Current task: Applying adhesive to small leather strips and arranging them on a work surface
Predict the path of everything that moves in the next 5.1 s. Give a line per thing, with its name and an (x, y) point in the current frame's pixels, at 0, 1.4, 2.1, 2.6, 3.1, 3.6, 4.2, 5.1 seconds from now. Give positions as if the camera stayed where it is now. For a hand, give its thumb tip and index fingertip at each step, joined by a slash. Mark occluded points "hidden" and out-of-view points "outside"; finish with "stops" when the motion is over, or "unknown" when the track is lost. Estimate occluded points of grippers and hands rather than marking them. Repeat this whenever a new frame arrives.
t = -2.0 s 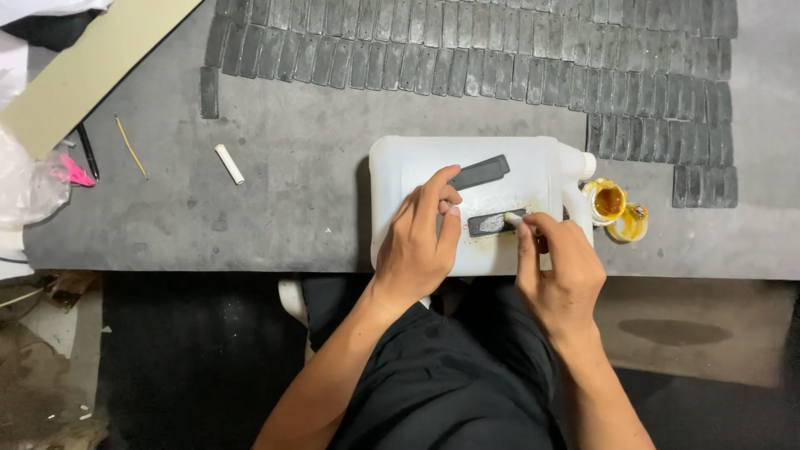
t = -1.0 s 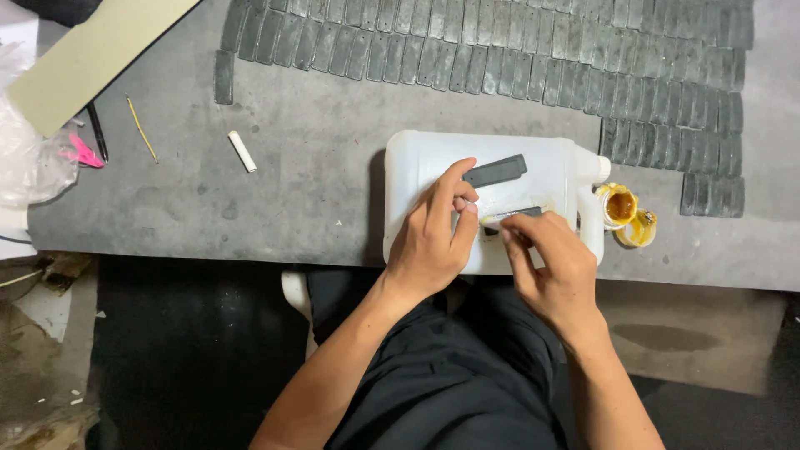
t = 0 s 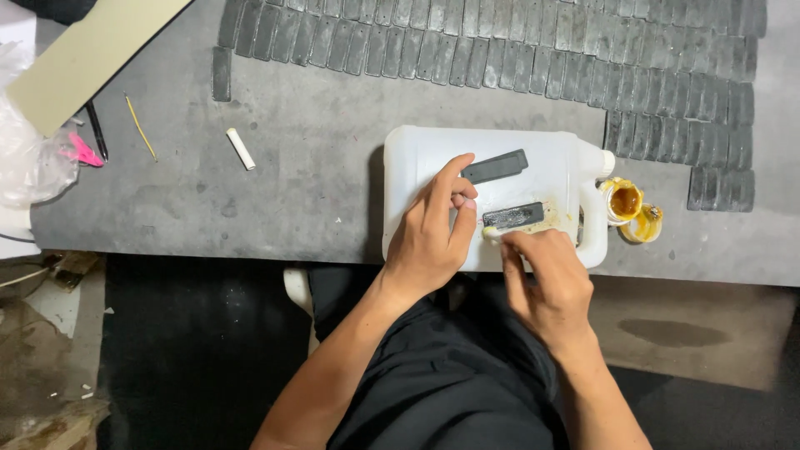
white glue applicator stick: (498, 235) (555, 213) (548, 223) (528, 222) (526, 225) (536, 230) (594, 235) (681, 276)
dark leather strip: (512, 216) (512, 216) (512, 216) (512, 216) (512, 216) (512, 216) (518, 217) (659, 239)
left hand: (465, 202)/(469, 157) (468, 203)/(471, 159) (469, 203)/(470, 160) (469, 205)/(471, 159) (472, 206)/(474, 160) (473, 207)/(475, 163) (494, 233)/(513, 206) (649, 240)/(680, 197)
right hand: (507, 241)/(500, 241) (570, 209)/(566, 210) (561, 228)/(557, 227) (538, 226)/(537, 223) (540, 230)/(533, 228) (546, 234)/(543, 231) (614, 244)/(612, 238) (699, 285)/(697, 280)

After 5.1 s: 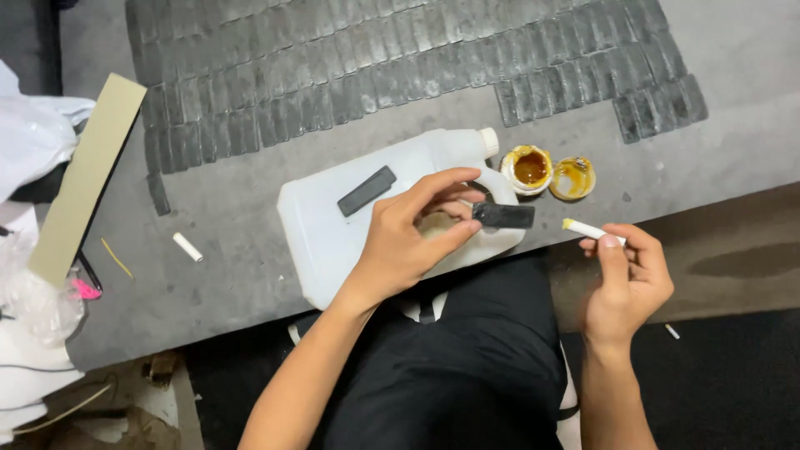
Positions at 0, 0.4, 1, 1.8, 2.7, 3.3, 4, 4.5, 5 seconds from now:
white glue applicator stick: (591, 231) (668, 216) (671, 163) (677, 147) (683, 141) (668, 189) (576, 227) (553, 237) (569, 236)
dark leather strip: (502, 215) (620, 148) (613, 144) (621, 127) (622, 127) (621, 127) (610, 121) stops
dark leather strip: (366, 191) (366, 191) (366, 191) (366, 191) (366, 191) (366, 191) (366, 190) (365, 190) (386, 208)
left hand: (476, 224)/(476, 177) (612, 137)/(642, 112) (603, 121)/(625, 111) (602, 113)/(614, 108) (604, 114)/(613, 112) (604, 114)/(611, 113) (403, 162)/(414, 196) (359, 209)/(350, 190) (383, 223)/(371, 210)
right hand: (611, 235)/(609, 230) (688, 226)/(682, 218) (692, 172)/(688, 164) (696, 154)/(689, 149) (701, 151)/(696, 144) (688, 199)/(684, 190) (599, 234)/(595, 222) (573, 246)/(573, 231) (587, 243)/(586, 234)

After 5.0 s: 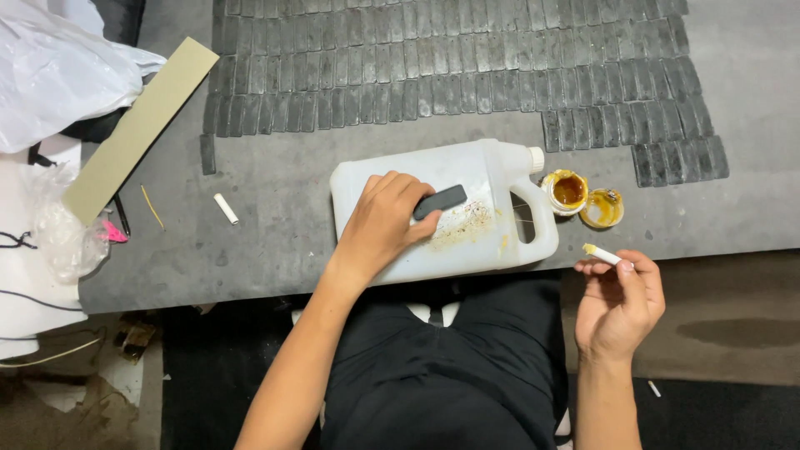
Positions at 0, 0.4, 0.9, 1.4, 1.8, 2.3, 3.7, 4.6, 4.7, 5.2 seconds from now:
white glue applicator stick: (604, 255) (610, 204) (576, 188) (602, 205) (685, 207) (475, 215) (572, 185) (568, 216) (506, 219) (470, 225)
dark leather strip: (439, 201) (457, 220) stops
left hand: (435, 214)/(427, 199) (438, 216)/(435, 190) (417, 195)/(421, 179) (417, 207)/(420, 192) (419, 221)/(421, 214) (410, 226)/(418, 224) (410, 218)/(415, 225) (402, 216)/(408, 225) (404, 214)/(409, 222) (399, 217)/(403, 225)
right hand: (621, 264)/(620, 256) (622, 208)/(629, 200) (576, 188)/(582, 185) (603, 205)/(603, 204) (715, 205)/(715, 201) (485, 214)/(483, 211) (577, 185)/(582, 183) (590, 216)/(584, 213) (520, 219)/(516, 214) (481, 227)/(478, 225)

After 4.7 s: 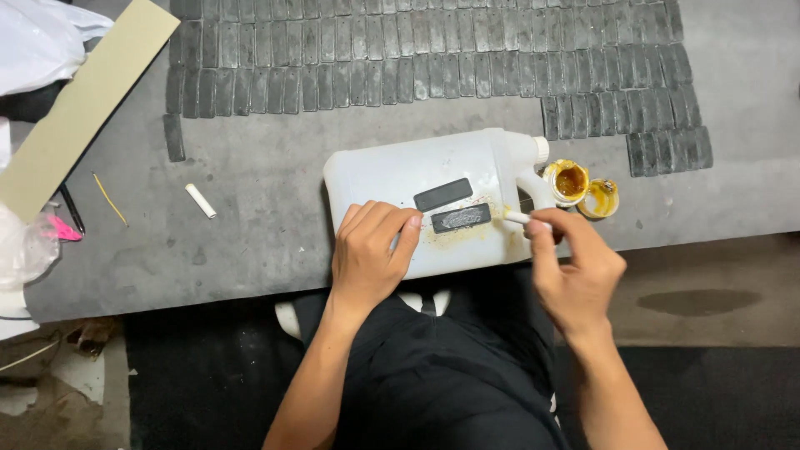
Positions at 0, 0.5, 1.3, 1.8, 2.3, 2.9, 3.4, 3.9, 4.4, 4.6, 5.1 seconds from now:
white glue applicator stick: (521, 219) (483, 225) (455, 212) (447, 218) (443, 230) (452, 232) (485, 216) (464, 211) (419, 233) (433, 235) (485, 225)
dark leather strip: (461, 217) (461, 217) (461, 217) (461, 217) (461, 217) (461, 217) (448, 223) (444, 224) (439, 222) stops
left hand: (416, 215)/(419, 222) (411, 219)/(413, 225) (404, 218)/(407, 223) (404, 219)/(407, 224) (405, 217)/(408, 222) (406, 218)/(408, 225) (407, 218)/(409, 225) (404, 220)/(407, 223) stops
right hand: (536, 219)/(533, 215) (495, 228)/(491, 226) (467, 212)/(463, 210) (461, 215)/(456, 215) (456, 228)/(451, 229) (466, 235)/(458, 234) (501, 218)/(495, 217) (480, 213)/(473, 212) (435, 236)/(423, 239) (452, 239)/(439, 241) (500, 224)/(494, 226)

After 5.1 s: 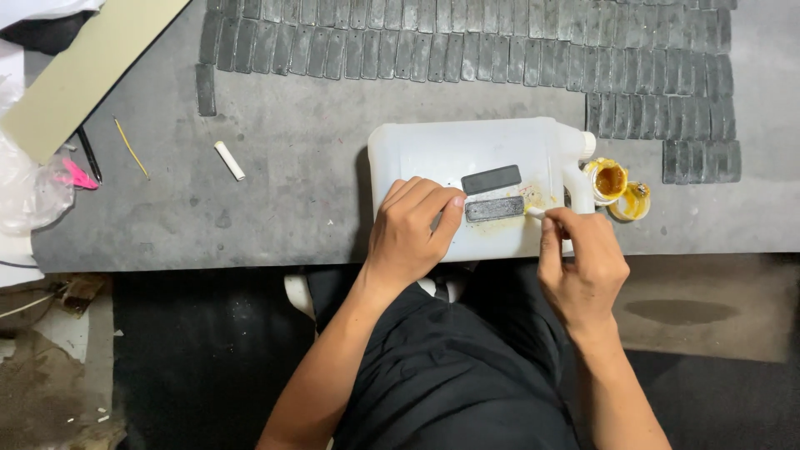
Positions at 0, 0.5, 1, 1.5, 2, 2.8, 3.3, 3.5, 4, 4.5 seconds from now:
white glue applicator stick: (539, 214) (544, 235) (630, 246) (692, 244) (702, 194) (703, 184) (710, 190) (713, 205) (658, 233) (641, 190)
dark leather strip: (494, 209) (501, 211) (546, 222) (686, 165) (645, 172) (673, 165) (672, 161) (677, 160) (661, 160) (661, 160)
dark leather strip: (491, 179) (491, 179) (491, 179) (491, 179) (491, 179) (491, 179) (491, 179) (491, 179) (495, 190) (498, 202)
left hand: (458, 197)/(461, 203) (472, 224)/(470, 208) (512, 232)/(525, 209) (672, 153)/(690, 147) (636, 151)/(649, 152) (662, 151)/(669, 145) (664, 147)/(665, 144) (672, 147)/(670, 142) (580, 131)/(578, 118) (486, 219)/(485, 198)
right hand: (555, 215)/(549, 216) (562, 233)/(559, 234) (654, 251)/(648, 247) (707, 257)/(708, 251) (717, 205)/(713, 198) (717, 196)/(714, 189) (720, 203)/(718, 196) (722, 218)/(721, 211) (681, 242)/(677, 236) (664, 197)/(664, 196)

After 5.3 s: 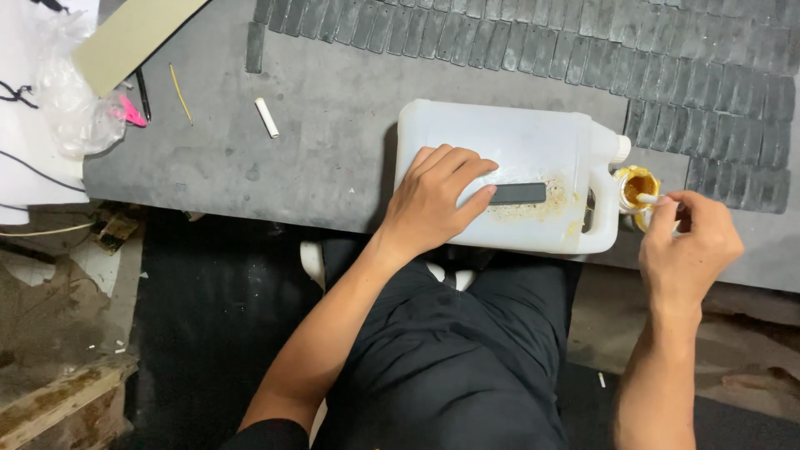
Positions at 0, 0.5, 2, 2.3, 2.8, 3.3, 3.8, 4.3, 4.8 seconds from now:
white glue applicator stick: (652, 199) (660, 214) (547, 193) (530, 192) (504, 196) (492, 195) (500, 200) (532, 183) (674, 184)
left hand: (489, 188)/(492, 172) (492, 187)/(498, 173) (468, 168)/(492, 149) (462, 164)/(485, 141) (462, 165)/(480, 140) (460, 163)/(480, 140) (462, 163)/(482, 142) (486, 190)/(491, 144) (482, 204)/(499, 160)
right hand: (672, 203)/(669, 200) (679, 217)/(675, 212) (564, 198)/(564, 191) (551, 194)/(548, 191) (523, 197)/(516, 197) (515, 197)/(505, 197) (521, 207)/(509, 204) (549, 189)/(544, 188) (697, 196)/(695, 189)

